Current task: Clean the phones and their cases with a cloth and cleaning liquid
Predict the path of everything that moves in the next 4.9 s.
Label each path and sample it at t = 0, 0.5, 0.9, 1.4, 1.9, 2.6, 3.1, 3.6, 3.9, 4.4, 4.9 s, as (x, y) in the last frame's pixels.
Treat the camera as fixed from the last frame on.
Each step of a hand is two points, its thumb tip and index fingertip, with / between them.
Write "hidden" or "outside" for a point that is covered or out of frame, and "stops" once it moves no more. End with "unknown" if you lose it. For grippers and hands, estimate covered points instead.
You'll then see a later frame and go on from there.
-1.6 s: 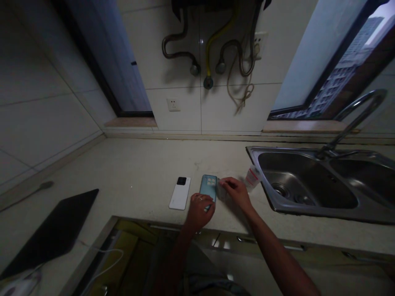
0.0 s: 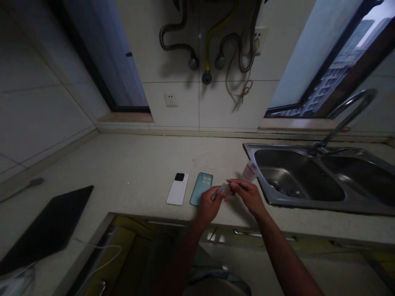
small grey cleaning cloth: (223, 191) (212, 187) (221, 192) (219, 191) (220, 196) (220, 202) (221, 198) (216, 206) (214, 205) (214, 201) (222, 200)
clear cleaning liquid bottle with pink label: (249, 173) (250, 172) (251, 178) (242, 188) (243, 194) (263, 191) (258, 191) (256, 191) (256, 192) (259, 193) (261, 194)
left hand: (224, 192)/(225, 189) (215, 187)/(217, 182) (231, 192)/(222, 179) (220, 184)/(224, 183) (219, 187)/(225, 193) (216, 195)/(214, 184) (215, 184)/(214, 185) (215, 198)/(217, 184) (217, 194)/(216, 183) (218, 180)/(217, 185) (222, 190)/(219, 190)
right hand: (232, 184)/(228, 182) (243, 180)/(257, 167) (247, 180)/(248, 177) (240, 188)/(238, 182) (241, 194)/(241, 187) (277, 189)/(272, 185) (270, 189)/(268, 185) (267, 187)/(265, 184) (264, 188)/(261, 185) (268, 189)/(264, 186) (269, 190)/(264, 188)

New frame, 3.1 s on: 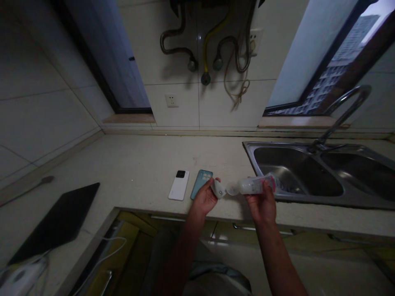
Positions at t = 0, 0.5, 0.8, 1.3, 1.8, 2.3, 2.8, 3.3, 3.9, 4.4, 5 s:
small grey cleaning cloth: (218, 189) (213, 196) (212, 196) (211, 192) (217, 191) (217, 183) (214, 182) (219, 189) (219, 192) (218, 193) (214, 193)
clear cleaning liquid bottle with pink label: (254, 185) (253, 185) (252, 186) (255, 186) (257, 188) (256, 188) (255, 186) (244, 178) (236, 178) (236, 178) (239, 185)
left hand: (214, 179)/(213, 180) (213, 192)/(215, 179) (216, 188)/(215, 178) (217, 175)/(215, 180) (220, 184)/(218, 185) (217, 184)/(218, 185) (211, 177)/(208, 178) (211, 179)/(219, 177) (213, 183)/(220, 179) (212, 184)/(217, 180) (207, 183)/(213, 180)
right hand: (265, 182)/(264, 179) (262, 181)/(261, 178) (259, 181)/(257, 179) (263, 182)/(260, 180) (264, 183)/(260, 182) (263, 183)/(259, 182) (261, 182)/(258, 181) (239, 181)/(240, 173) (229, 181)/(232, 171) (229, 181)/(231, 172) (233, 187)/(234, 178)

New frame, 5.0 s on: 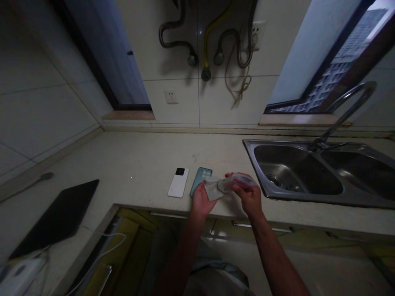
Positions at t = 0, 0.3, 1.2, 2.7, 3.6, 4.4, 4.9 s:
teal cartoon phone case: (200, 180) (200, 180) (200, 180) (200, 180) (203, 183) (207, 196) (208, 197)
small grey cleaning cloth: (213, 191) (214, 193) (220, 197) (213, 190) (223, 189) (225, 186) (205, 174)
clear cleaning liquid bottle with pink label: (238, 183) (241, 181) (240, 180) (245, 171) stops
left hand: (206, 181)/(212, 178) (209, 180)/(216, 179) (219, 186)/(216, 188) (209, 179)/(212, 178) (195, 179)/(197, 178) (201, 180)/(210, 178) (203, 174)/(213, 174)
right hand: (231, 185)/(233, 176) (241, 182)/(238, 175) (237, 179)/(239, 174) (240, 183)/(244, 176) (226, 182)/(228, 186) (231, 178)/(231, 182) (207, 179)/(203, 175)

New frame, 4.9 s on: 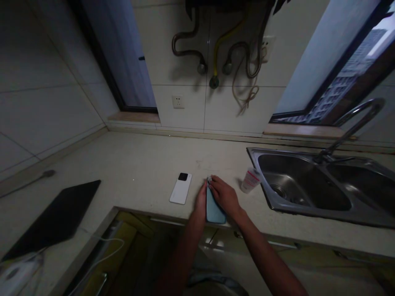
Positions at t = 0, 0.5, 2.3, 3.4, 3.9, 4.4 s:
teal cartoon phone case: (214, 206) (211, 195) (212, 195) (209, 196) (211, 201) (212, 204)
small grey cleaning cloth: (210, 181) (212, 198) (213, 186) (211, 193) (217, 205) (212, 190)
right hand: (212, 186)/(208, 182) (210, 216)/(200, 208) (199, 193)/(198, 182) (210, 207)/(204, 210) (223, 217)/(221, 221) (217, 194)/(212, 192)

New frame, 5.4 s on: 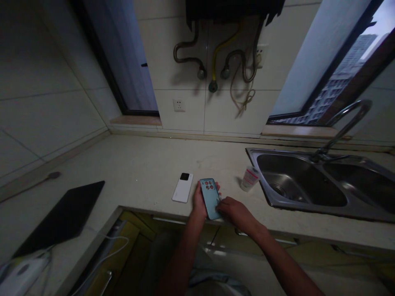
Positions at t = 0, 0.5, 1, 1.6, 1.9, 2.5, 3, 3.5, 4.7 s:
small grey cleaning cloth: (218, 203) (212, 186) (204, 190) (215, 205) (210, 190) (212, 200) (223, 209) (234, 190) (223, 189)
right hand: (222, 211)/(219, 215) (214, 182)/(212, 183) (203, 192)/(201, 193) (217, 201)/(213, 202) (212, 183)/(209, 184) (210, 212)/(210, 217) (220, 197)/(222, 201) (239, 183)/(239, 182) (211, 204)/(211, 190)

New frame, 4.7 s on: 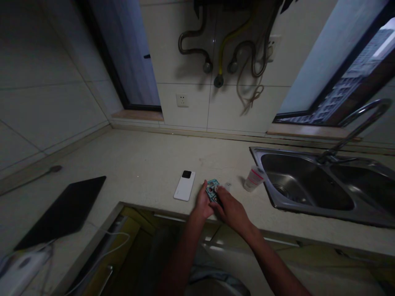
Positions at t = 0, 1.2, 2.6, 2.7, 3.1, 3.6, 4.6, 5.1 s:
teal cartoon phone case: (214, 193) (214, 195) (211, 197) (211, 196) (215, 199) stops
small grey cleaning cloth: (226, 188) (215, 191) (224, 195) (222, 194) (221, 210) (212, 221) (217, 200) (216, 191)
right hand: (213, 204)/(214, 189) (213, 209)/(202, 203) (215, 207)/(208, 197) (217, 212)/(206, 202) (215, 228)/(199, 220) (219, 227)/(209, 223) (223, 207)/(216, 202) (218, 198)/(212, 194)

